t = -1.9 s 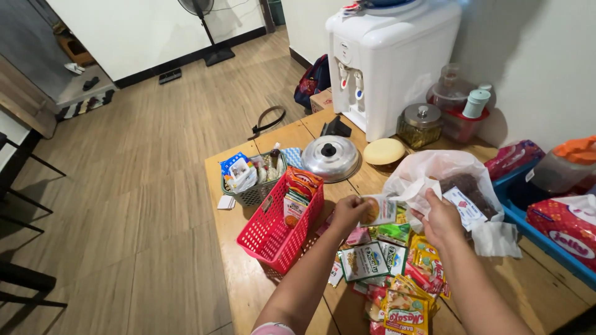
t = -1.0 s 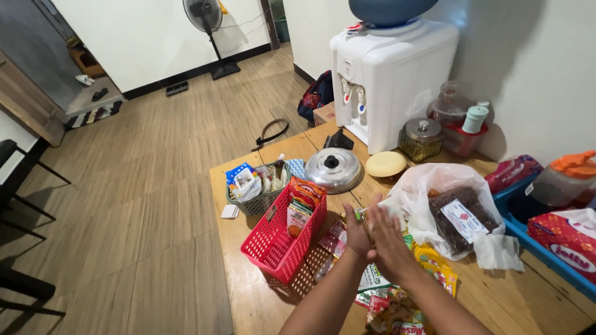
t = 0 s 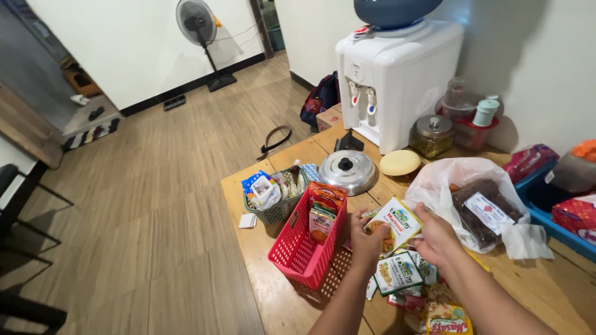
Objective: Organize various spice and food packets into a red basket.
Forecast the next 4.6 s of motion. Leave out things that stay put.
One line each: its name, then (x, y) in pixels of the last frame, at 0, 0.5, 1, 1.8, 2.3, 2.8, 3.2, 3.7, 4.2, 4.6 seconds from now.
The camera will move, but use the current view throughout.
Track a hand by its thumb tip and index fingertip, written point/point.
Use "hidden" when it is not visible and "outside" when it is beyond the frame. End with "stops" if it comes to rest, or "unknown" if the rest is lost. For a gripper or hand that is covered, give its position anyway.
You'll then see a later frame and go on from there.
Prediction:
white wiping tissue: (411, 214) (379, 200) (359, 236) (351, 224) (357, 235) (351, 215) (395, 223) (418, 211) (417, 206) (409, 208)
white and green Desaku marinade packet: (392, 226) (370, 229) (352, 219) (348, 224) (345, 228) (342, 233) (345, 216) (323, 217) (328, 215) (321, 217)
left hand: (386, 225)/(371, 211) (336, 215)/(378, 206) (322, 219)/(363, 206) (328, 232)/(354, 215) (322, 236)/(358, 215) (330, 221)/(351, 210) (324, 205)/(345, 195) (319, 215)/(310, 207) (323, 205)/(328, 206) (326, 221)/(328, 219)
right hand: (422, 204)/(406, 206) (390, 188)/(375, 189) (364, 266)/(350, 247) (344, 273)/(338, 231) (345, 288)/(344, 232) (352, 270)/(344, 225) (400, 210)/(392, 199) (428, 200)/(418, 197) (425, 193)/(415, 191) (421, 196)/(411, 194)

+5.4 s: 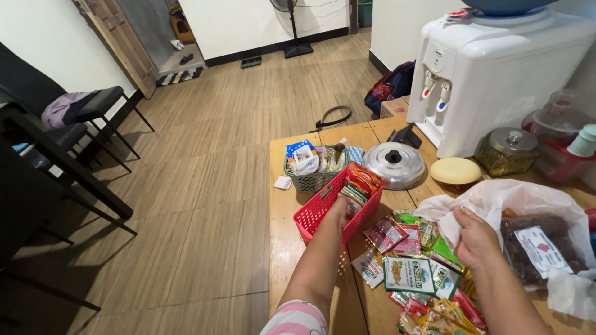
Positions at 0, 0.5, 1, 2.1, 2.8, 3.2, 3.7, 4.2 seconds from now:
white wiping tissue: (444, 217) (445, 218) (447, 218) (486, 227) (424, 215) (436, 222) (456, 240) (414, 220)
white and green Desaku marinade packet: (427, 234) (427, 234) (427, 234) (426, 232) (410, 228) (412, 235) (408, 255) (398, 245)
left hand: (351, 198)/(361, 197) (353, 215)/(347, 201) (347, 215)/(340, 203) (425, 233)/(420, 234) (398, 211)/(421, 213) (393, 217)/(417, 218) (391, 237)/(410, 243) (373, 218)/(413, 223)
right hand: (457, 207)/(447, 203) (463, 209)/(453, 205) (462, 209)/(453, 205) (497, 203)/(486, 198) (409, 224)/(423, 194) (447, 218)/(444, 206) (467, 223)/(465, 228) (404, 235)/(402, 229)

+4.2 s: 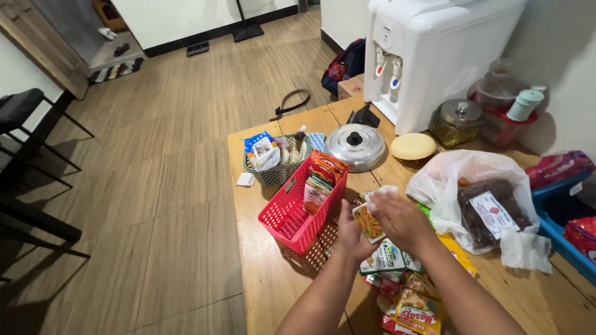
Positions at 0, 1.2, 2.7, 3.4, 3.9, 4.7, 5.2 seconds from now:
white wiping tissue: (382, 195) (381, 195) (366, 191) (390, 188) (393, 189) (449, 191) (458, 193)
white and green Desaku marinade packet: (370, 221) (379, 218) (351, 212) (312, 194) (320, 196) hidden hidden
left hand: (343, 199)/(381, 198) (372, 203)/(388, 199) (348, 193)/(372, 186) (294, 183)/(313, 190) (309, 184)/(324, 187) (393, 211)/(397, 202) (410, 220)/(412, 215)
right hand: (374, 212)/(372, 206) (401, 186)/(390, 185) (356, 238)/(354, 193) (400, 189)/(390, 180) (404, 184)/(394, 178) (468, 170)/(453, 166) (480, 170)/(464, 164)

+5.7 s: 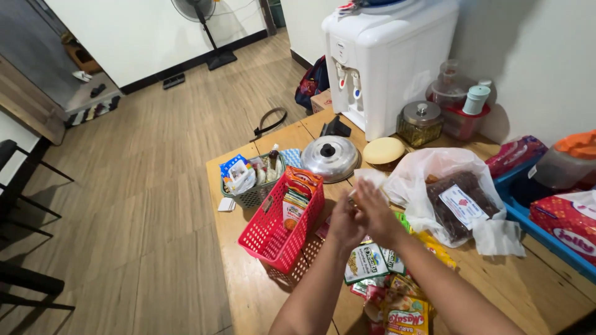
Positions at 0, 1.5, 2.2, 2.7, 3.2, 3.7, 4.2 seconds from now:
white wiping tissue: (370, 178) (366, 176) (326, 222) (322, 225) (323, 226) (352, 206) (365, 208)
green and white seasoning packet: (354, 196) (358, 215) (338, 198) (337, 204) (330, 209) (342, 236) (283, 212)
left hand: (345, 189)/(364, 185) (331, 207)/(370, 206) (312, 201)/(342, 193) (310, 205)/(342, 197) (305, 209)/(339, 199) (325, 220)/(351, 224) (284, 208)/(270, 197)
right hand: (361, 204)/(360, 182) (377, 195)/(371, 184) (329, 255)/(325, 211) (326, 253)/(330, 209) (323, 258)/(325, 216) (359, 201)/(350, 207) (377, 190)/(363, 195)

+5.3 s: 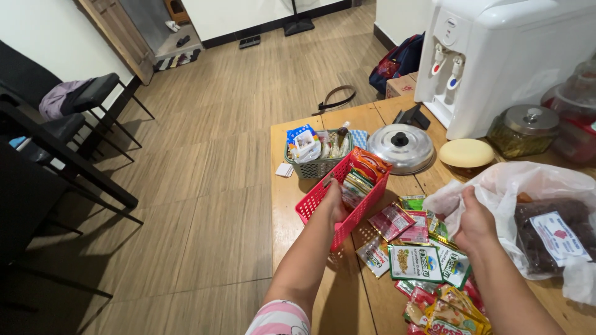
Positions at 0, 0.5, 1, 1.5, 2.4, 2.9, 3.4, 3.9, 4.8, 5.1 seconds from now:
white wiping tissue: (446, 205) (445, 205) (446, 202) (454, 201) (500, 217) (434, 181) (401, 192) (425, 193) (431, 225) (437, 202)
white and green Desaku seasoning packet: (440, 231) (440, 231) (440, 231) (440, 231) (462, 211) (420, 201) (430, 191) (422, 199) (410, 216) (405, 232)
left hand: (334, 176)/(360, 184) (334, 172)/(362, 183) (334, 173)/(359, 185) (373, 170)/(349, 165) (434, 216)/(428, 218) (390, 182)/(428, 191) (375, 185)/(420, 185) (382, 193)/(423, 192) (415, 219)/(417, 209) (383, 211)/(428, 221)
right hand: (471, 187)/(449, 187) (468, 189)/(447, 189) (471, 185)/(450, 185) (483, 187)/(462, 184) (538, 188)/(509, 178) (410, 220)/(420, 182) (394, 249)/(402, 195) (400, 240)/(411, 195) (436, 205)/(428, 209) (454, 196)/(445, 199)

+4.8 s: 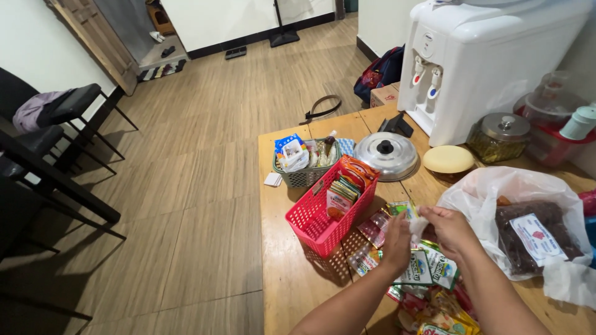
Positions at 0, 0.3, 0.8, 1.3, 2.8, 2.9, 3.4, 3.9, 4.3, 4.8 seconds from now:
white wiping tissue: (418, 226) (423, 204) (397, 215) (408, 207) (391, 213) (382, 212) (430, 200) (428, 200) (425, 202) (429, 203)
white and green Desaku seasoning packet: (401, 216) (399, 231) (387, 215) (381, 209) (375, 236) (381, 246) (320, 198) (336, 202) (340, 202) (341, 202)
left hand: (404, 220)/(405, 211) (372, 214)/(416, 222) (384, 204)/(409, 198) (350, 199)/(395, 191) (372, 227)/(378, 232) (380, 241)/(385, 242) (316, 188)/(307, 178) (332, 186)/(346, 200) (318, 185)/(345, 190) (325, 188)/(348, 195)
right hand: (423, 207)/(415, 211) (439, 197)/(431, 200) (384, 237)/(391, 200) (380, 243)/(392, 200) (415, 209)/(399, 190) (418, 206)/(396, 194) (439, 199)/(437, 183) (438, 196)/(434, 182) (434, 200)/(431, 184) (440, 199)/(436, 185)

